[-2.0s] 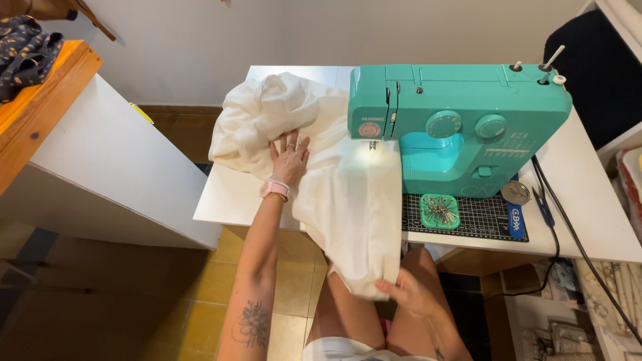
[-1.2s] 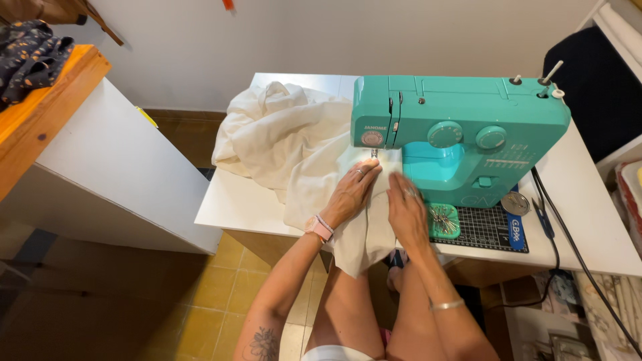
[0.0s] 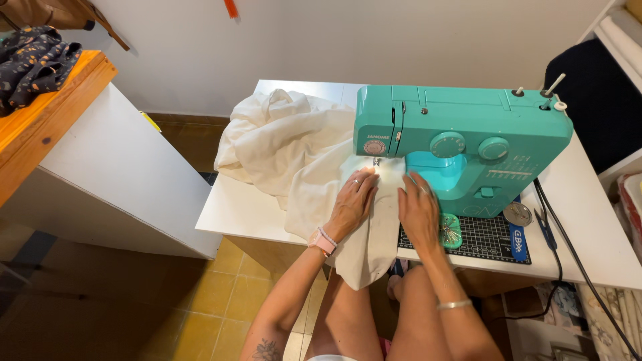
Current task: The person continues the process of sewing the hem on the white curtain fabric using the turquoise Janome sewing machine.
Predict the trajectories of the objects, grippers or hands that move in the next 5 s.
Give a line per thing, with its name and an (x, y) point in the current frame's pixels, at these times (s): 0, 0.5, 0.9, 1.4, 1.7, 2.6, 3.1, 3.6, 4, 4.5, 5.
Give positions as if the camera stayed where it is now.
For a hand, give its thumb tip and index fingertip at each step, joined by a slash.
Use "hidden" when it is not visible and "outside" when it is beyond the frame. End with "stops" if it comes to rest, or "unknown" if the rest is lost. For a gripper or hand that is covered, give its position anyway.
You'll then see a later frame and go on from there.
white curtain fabric: (309, 168) (311, 168) (311, 167) (313, 169) (317, 172) (328, 182) (318, 183) (328, 165) (330, 181) (328, 181) (326, 185)
left hand: (378, 187)/(380, 176) (379, 187)/(380, 177) (380, 187)/(382, 177) (367, 187)/(362, 172) (309, 190)/(291, 188) (265, 163)/(249, 151) (244, 70)/(243, 60) (352, 168)/(361, 155) (357, 223)/(361, 206) (352, 207)/(350, 208) (373, 200)/(369, 209)
right hand: (399, 188)/(402, 176) (387, 206)/(392, 202) (394, 203)/(397, 203) (431, 221)/(435, 215) (377, 249)/(403, 223) (378, 333)/(371, 315) unknown

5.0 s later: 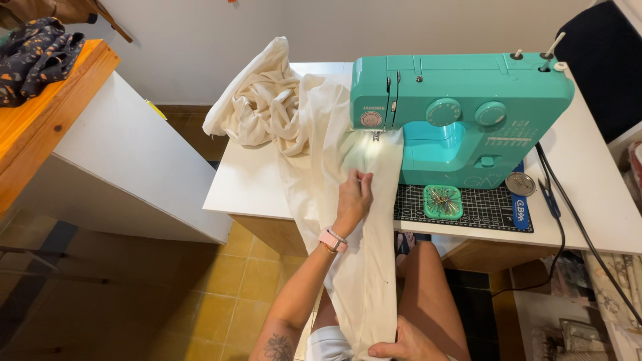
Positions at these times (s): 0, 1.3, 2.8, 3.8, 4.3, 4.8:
white curtain fabric: (321, 160) (318, 155) (316, 151) stops
left hand: (367, 174)/(364, 184) (377, 164)/(383, 150) (373, 158)/(376, 147) (368, 154)/(374, 147) (370, 163)/(374, 156) (367, 155)/(372, 150)
right hand: (366, 351)/(360, 320) (372, 343)/(371, 297) (370, 335)/(369, 316) (373, 319)/(370, 316) (373, 314)/(368, 308) (374, 307)/(383, 311)

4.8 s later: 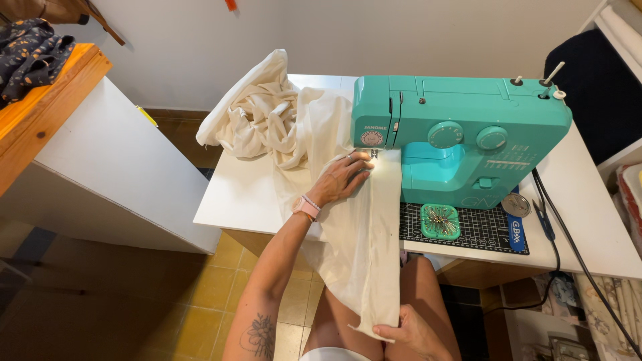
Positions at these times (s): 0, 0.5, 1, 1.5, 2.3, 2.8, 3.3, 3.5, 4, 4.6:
white curtain fabric: (315, 164) (314, 163) (312, 161) (313, 161) (312, 157) (312, 156) (310, 155) (310, 154) stops
left hand: (367, 173)/(372, 168) (368, 184)/(376, 173) (367, 175)/(375, 170) (369, 189)/(373, 172) (364, 170)/(374, 164) (367, 181)/(373, 172) (369, 176)/(373, 169) (368, 174)/(373, 166) (365, 179)/(370, 167) (367, 171)/(372, 163)
right hand: (372, 329)/(381, 333) (376, 320)/(380, 322) (377, 312)/(372, 307) (376, 302)/(373, 298) (377, 290)/(386, 296) (374, 281)/(379, 283) (373, 273)/(382, 278) (374, 269)/(382, 271) (374, 261)/(379, 263) (371, 251)/(376, 248)

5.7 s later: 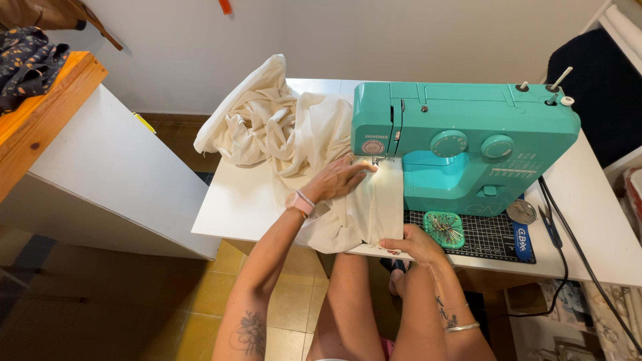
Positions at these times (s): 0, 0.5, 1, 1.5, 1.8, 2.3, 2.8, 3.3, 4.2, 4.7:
white curtain fabric: (309, 155) (307, 155) (307, 151) (305, 150) (306, 150) (305, 148) (303, 147) (300, 145) stops
left hand: (365, 174)/(373, 171) (366, 191)/(373, 184) (369, 183)/(371, 177) (374, 190)/(376, 177) (375, 186)/(374, 175) (376, 191)/(377, 180) (374, 188)/(376, 179) (367, 198)/(375, 193) (363, 190)/(371, 186) (360, 189)/(372, 183)
right hand: (380, 245)/(383, 241) (379, 238)/(382, 234) (380, 230)/(381, 225) (380, 224)/(384, 219) (381, 219)/(384, 215) (384, 214)/(385, 210) (384, 210)/(385, 210) (388, 203)/(389, 208) (385, 198)/(374, 178) (387, 195)/(376, 177)

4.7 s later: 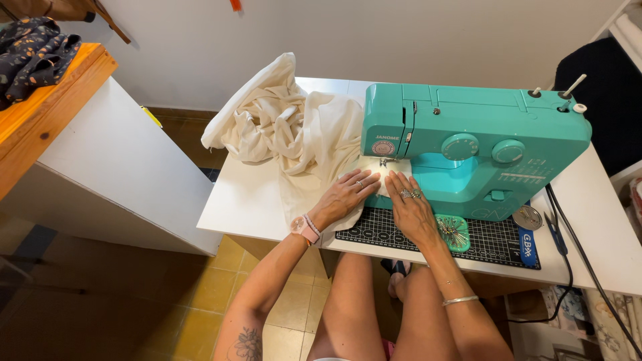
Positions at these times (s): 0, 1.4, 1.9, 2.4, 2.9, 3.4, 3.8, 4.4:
left hand: (368, 190)/(379, 184) (366, 180)/(377, 178) (364, 178)/(375, 176) (365, 175)/(375, 173) (363, 171)/(372, 169) (365, 168)/(373, 169) (367, 173)/(374, 171) (369, 176)/(379, 167)
right hand: (394, 196)/(384, 178) (395, 187)/(393, 167) (402, 180)/(400, 161) (405, 172)/(404, 161) (396, 179)/(388, 166) (385, 183)/(390, 171) (386, 182)/(389, 169) (494, 198)/(496, 187)

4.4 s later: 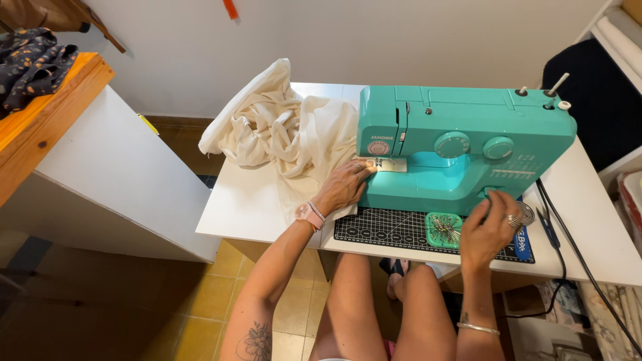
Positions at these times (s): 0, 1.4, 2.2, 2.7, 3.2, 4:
left hand: (366, 180)/(375, 171) (365, 180)/(377, 165) (367, 170)/(362, 174) (371, 157)/(373, 143) (372, 157)/(366, 144) (342, 161)/(335, 147)
right hand: (489, 199)/(490, 188) (517, 198)/(505, 196) (577, 130)/(570, 116) (578, 109)/(557, 134) (418, 160)/(414, 151) (417, 189)/(413, 189)

